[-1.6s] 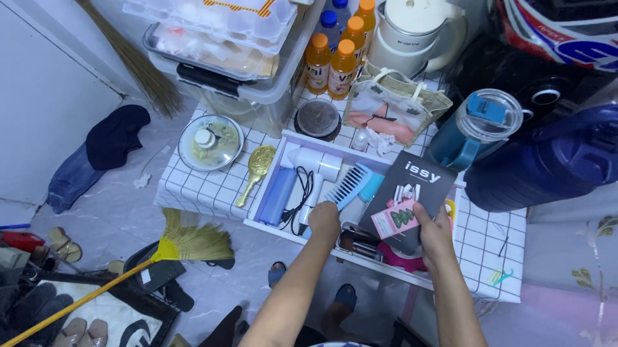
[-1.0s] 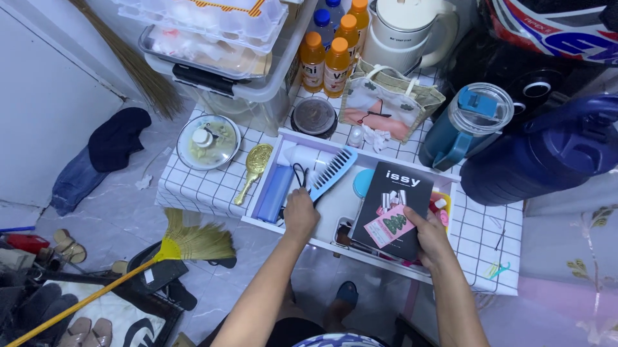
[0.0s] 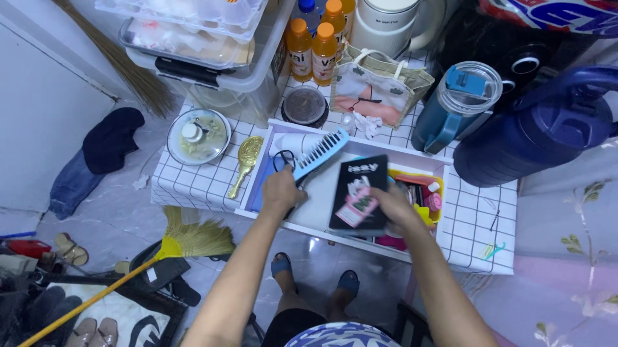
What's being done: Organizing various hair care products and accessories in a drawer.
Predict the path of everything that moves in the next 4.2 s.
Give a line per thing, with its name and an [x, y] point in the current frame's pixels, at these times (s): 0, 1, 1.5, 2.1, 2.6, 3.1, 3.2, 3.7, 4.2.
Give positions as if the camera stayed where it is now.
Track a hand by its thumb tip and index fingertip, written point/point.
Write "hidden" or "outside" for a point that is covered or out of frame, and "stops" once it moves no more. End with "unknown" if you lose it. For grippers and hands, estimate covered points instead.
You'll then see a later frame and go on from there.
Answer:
light blue wide-tooth comb: [314, 159] [326, 169] [312, 168] [316, 183] [307, 185] [380, 152] stops
black issy box with pink label: [359, 195] [316, 217] [311, 209] [313, 194] stops
gold hand mirror: [247, 159] [247, 159] [247, 159] [247, 159] [247, 159] [252, 161] [251, 161] [326, 167] [341, 176]
left hand: [303, 195]/[290, 175] [317, 204]/[303, 185] [309, 202]/[296, 181] [328, 205]/[318, 197] [318, 215]/[316, 212] [249, 192]/[238, 181] [248, 190]/[240, 183] [304, 198]/[301, 201] [324, 209]/[318, 200]
right hand: [369, 190]/[367, 184] [317, 201]/[327, 181] [321, 185]/[331, 179] [337, 195]/[338, 179] [329, 204]/[330, 194] [381, 208]/[375, 202] [395, 216]/[389, 209] [445, 240]/[438, 231] [457, 236]/[450, 229]

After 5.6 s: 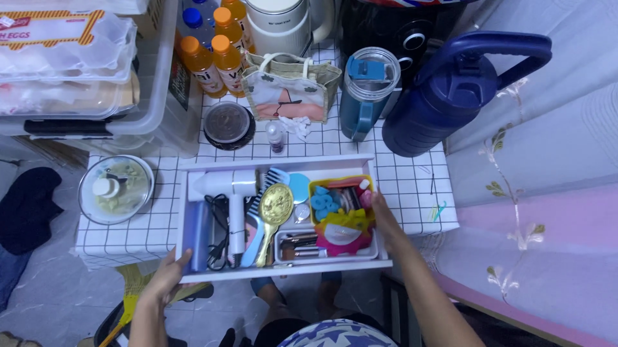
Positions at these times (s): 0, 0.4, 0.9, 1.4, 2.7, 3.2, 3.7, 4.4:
right hand: [376, 193]/[369, 188] [422, 189]/[424, 183] [420, 194]/[421, 188] [385, 208]/[384, 204] [403, 194]/[408, 194] [449, 196]/[460, 201] [444, 204]/[457, 210] [305, 120]/[304, 117]

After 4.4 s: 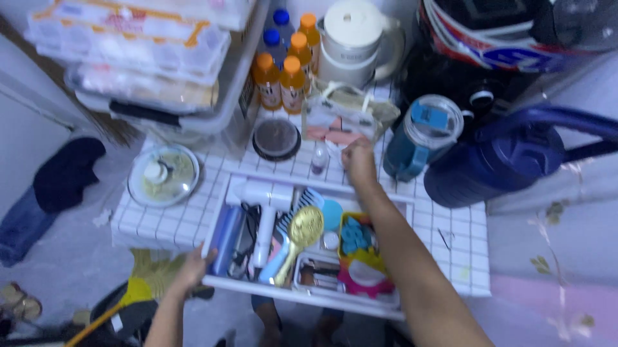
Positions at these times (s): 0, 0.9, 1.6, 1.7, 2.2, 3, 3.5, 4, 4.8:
crumpled white tissue: [339, 148] [350, 236] [327, 244] [331, 250] [328, 264] [364, 280] [382, 287] [427, 259] [427, 260]
left hand: [215, 247]/[211, 238] [329, 250]/[327, 218] [324, 241]/[324, 233] [328, 249]/[327, 243] [324, 267]/[324, 249] [368, 297]/[344, 238] [375, 290]/[376, 277] [391, 284]/[375, 252] [280, 251]/[283, 243]
right hand: [347, 152]/[346, 149] [359, 235]/[363, 235] [334, 269]/[342, 240] [340, 261]/[342, 256] [330, 268]/[327, 260] [366, 301]/[363, 287] [385, 293]/[382, 278] [436, 266]/[436, 263] [338, 182]/[346, 163]

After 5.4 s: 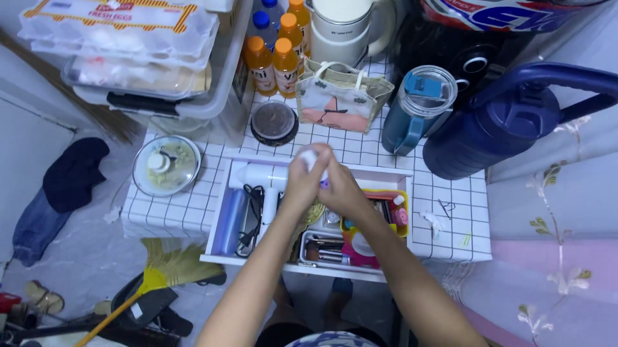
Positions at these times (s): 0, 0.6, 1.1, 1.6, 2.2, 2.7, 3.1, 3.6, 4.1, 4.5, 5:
small purple and white pump bottle: [318, 171] [362, 227] [348, 211] [340, 227] [344, 168] [329, 151] [325, 146] stops
clear bottle cap: [309, 158] [325, 161] [331, 170] [314, 163] [340, 157] [336, 143] [325, 139] stops
left hand: [325, 154]/[321, 144] [304, 147]/[338, 151] [309, 158]/[336, 163] [295, 161]/[325, 152] [315, 168]/[333, 168] [268, 187]/[294, 177] [305, 175]/[322, 160] [316, 184]/[347, 160] [318, 187]/[329, 172] [296, 165]/[314, 143] [383, 253]/[382, 242]
right hand: [312, 181]/[315, 145] [346, 218]/[354, 178] [339, 217]/[340, 187] [337, 241]/[339, 194] [330, 170]/[333, 151] [323, 149]/[332, 135] [314, 162]/[305, 152] [322, 179]/[314, 155] [327, 156]/[304, 140] [307, 210]/[295, 183] [326, 252]/[314, 239]

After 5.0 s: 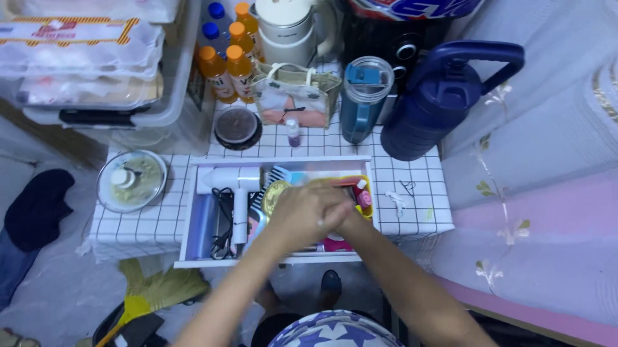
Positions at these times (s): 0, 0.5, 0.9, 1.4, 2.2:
left hand: [345, 207]/[346, 200] [316, 205]/[317, 194] [349, 239]/[344, 230] [264, 208]/[285, 200] [83, 239]/[158, 205]
right hand: [297, 219]/[285, 210] [278, 204]/[274, 204] [295, 215]/[283, 224] [271, 200]/[270, 198] [397, 178]/[360, 179]

